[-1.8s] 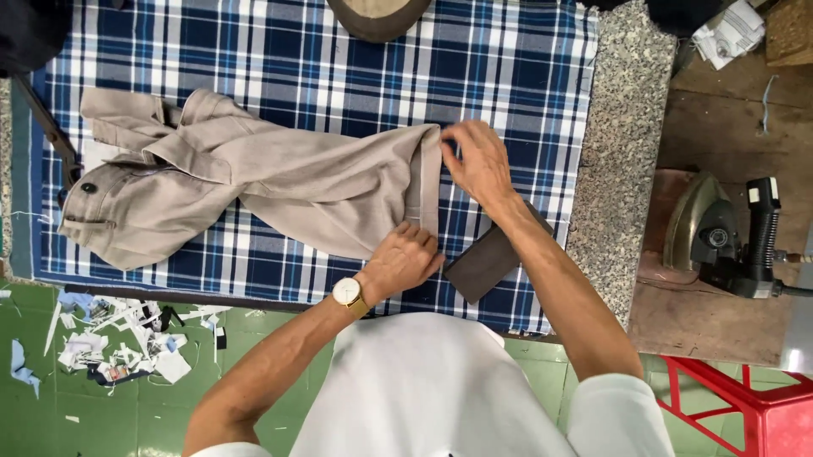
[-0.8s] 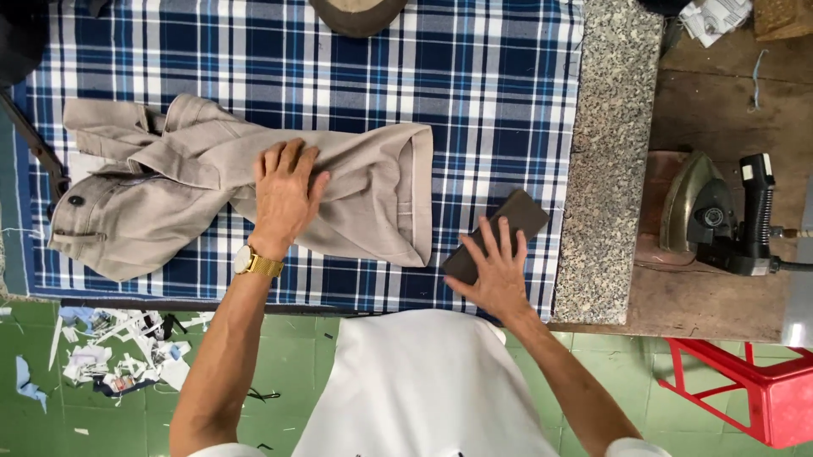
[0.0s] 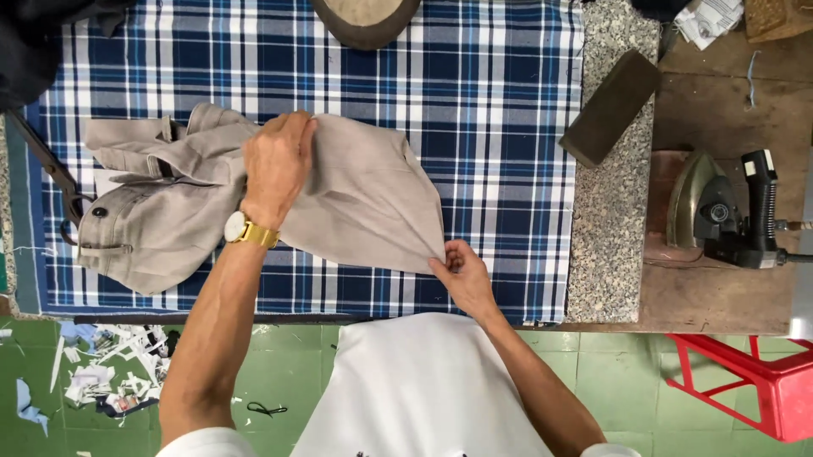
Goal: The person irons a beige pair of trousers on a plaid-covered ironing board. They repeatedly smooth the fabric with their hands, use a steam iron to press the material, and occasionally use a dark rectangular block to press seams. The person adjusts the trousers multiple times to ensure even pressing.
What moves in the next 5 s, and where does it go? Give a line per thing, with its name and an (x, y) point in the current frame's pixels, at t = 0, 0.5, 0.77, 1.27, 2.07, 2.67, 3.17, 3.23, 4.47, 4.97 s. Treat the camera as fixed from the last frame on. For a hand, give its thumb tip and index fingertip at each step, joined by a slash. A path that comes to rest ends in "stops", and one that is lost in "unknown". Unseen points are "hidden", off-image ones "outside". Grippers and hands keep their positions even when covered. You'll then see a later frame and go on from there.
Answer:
beige trousers: (260, 193) (259, 189) (255, 194) (246, 185) (279, 155) (323, 155) (294, 138) (302, 138) (332, 169) (274, 94)
left hand: (312, 123)/(306, 128) (328, 204)/(326, 198) (250, 240)/(222, 228) (168, 256)/(159, 246) (212, 75)/(188, 63) (313, 244)/(288, 231) (26, 159)/(84, 182) (38, 159)/(101, 176) (210, 225)/(211, 224) (36, 21)/(23, 24)
right hand: (432, 262)/(439, 253) (410, 284)/(427, 271) (446, 240)/(442, 236) (462, 187)/(455, 183) (533, 161)/(526, 167) (529, 142)/(522, 144) (587, 99)/(577, 96) (571, 108)/(562, 105) (524, 173)/(520, 163) (561, 5)/(562, 7)

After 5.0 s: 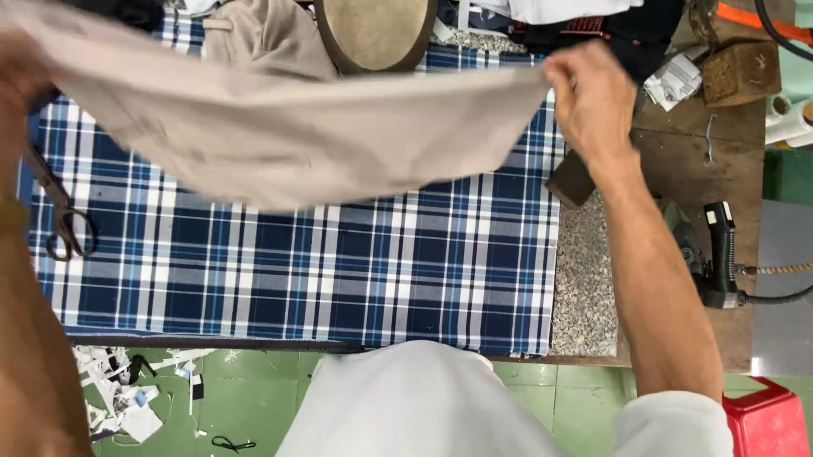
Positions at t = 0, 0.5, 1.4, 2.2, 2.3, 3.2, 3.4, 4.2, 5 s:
beige trousers: (292, 127) (278, 133) (326, 193) (326, 180) (327, 182) (340, 176) (336, 193) (327, 208) (338, 198)
left hand: (71, 46)/(58, 48) (67, 241)/(58, 255) (387, 215)/(385, 209) (442, 158)/(447, 141) (442, 141)/(447, 122) (429, 240)/(422, 224) (401, 283)/(397, 264) (384, 289)/(381, 298) (447, 221)/(447, 197)
right hand: (551, 70)/(551, 72) (514, 161)/(513, 161) (469, 226)/(473, 212) (456, 211)/(462, 203) (455, 220)/(468, 206) (494, 278)/(492, 268) (483, 271)/(479, 264) (482, 274)/(477, 275) (463, 252)/(471, 246)

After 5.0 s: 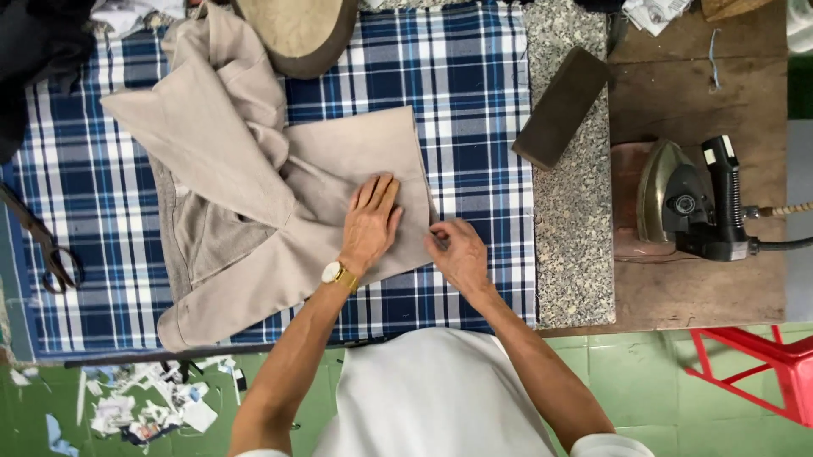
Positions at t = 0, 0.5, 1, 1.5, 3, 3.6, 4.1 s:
left hand: (400, 208)/(395, 182) (390, 217)/(391, 181) (408, 214)/(402, 184) (419, 219)/(413, 188) (353, 289)/(353, 271) (323, 285)/(320, 271) (319, 282)/(319, 282)
right hand: (424, 237)/(432, 229) (401, 229)/(395, 220) (429, 222)/(430, 223) (435, 211)/(439, 206) (441, 267)/(429, 260) (436, 262)/(431, 259) (436, 262)/(435, 260)

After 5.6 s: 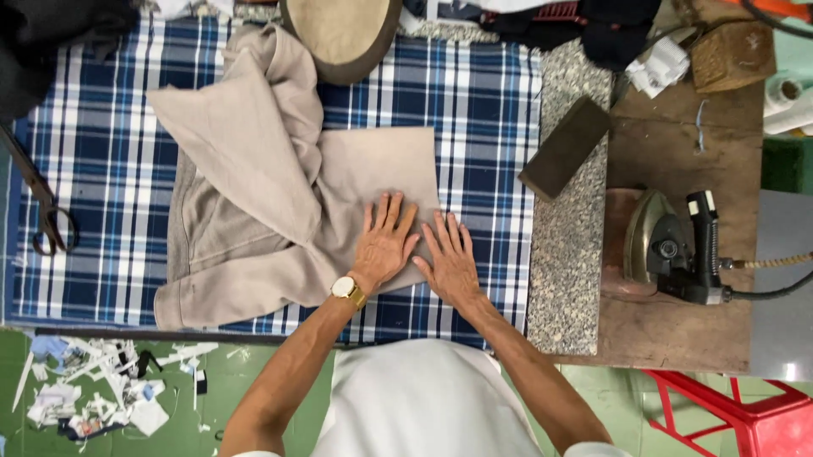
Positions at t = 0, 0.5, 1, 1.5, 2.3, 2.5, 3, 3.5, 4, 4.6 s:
steam iron with black handle: (673, 248) (673, 248) (673, 248) (673, 248) (673, 248) (673, 248) (673, 248) (674, 250) (572, 266) (429, 168)
left hand: (417, 232)/(413, 202) (431, 165)/(435, 135) (426, 163)/(425, 129) (429, 171)/(425, 136) (431, 177)/(434, 143) (429, 180)/(434, 145) (467, 281)/(469, 255) (402, 325)/(401, 314) (388, 323)/(388, 303) (398, 312)/(396, 284)
right hand: (415, 258)/(425, 225) (406, 226)/(427, 191) (436, 198)/(441, 169) (438, 174)/(433, 147) (431, 186)/(432, 160) (432, 205)/(434, 180) (673, 225)/(718, 203) (679, 215)/(687, 220) (563, 228)/(580, 224) (401, 118)/(428, 118)

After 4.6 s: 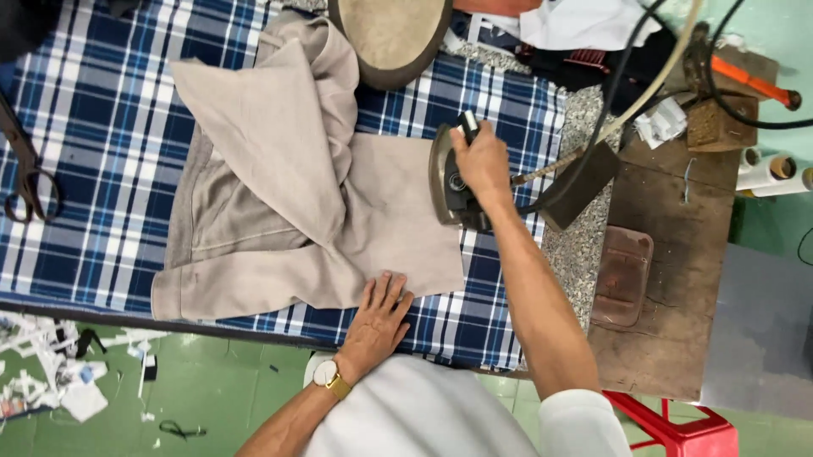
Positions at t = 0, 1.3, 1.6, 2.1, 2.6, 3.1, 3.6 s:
dark rectangular block: (581, 187) (531, 306) (424, 362) (370, 325) (405, 217) (444, 176) (444, 174)
steam iron with black handle: (460, 182) (470, 181) (474, 194) (461, 181) (489, 228) (528, 283) (532, 284)
left hand: (411, 319)/(412, 291) (538, 326)/(545, 290) (409, 387)/(429, 343) (352, 345)/(397, 308) (437, 238)/(416, 199) (475, 198)/(464, 165) (470, 190)/(463, 163)
right hand: (448, 131)/(470, 133) (461, 128)/(472, 137) (457, 145)/(462, 153) (445, 129)/(458, 137) (475, 185)/(481, 201) (519, 244)/(524, 253) (521, 247)/(526, 246)

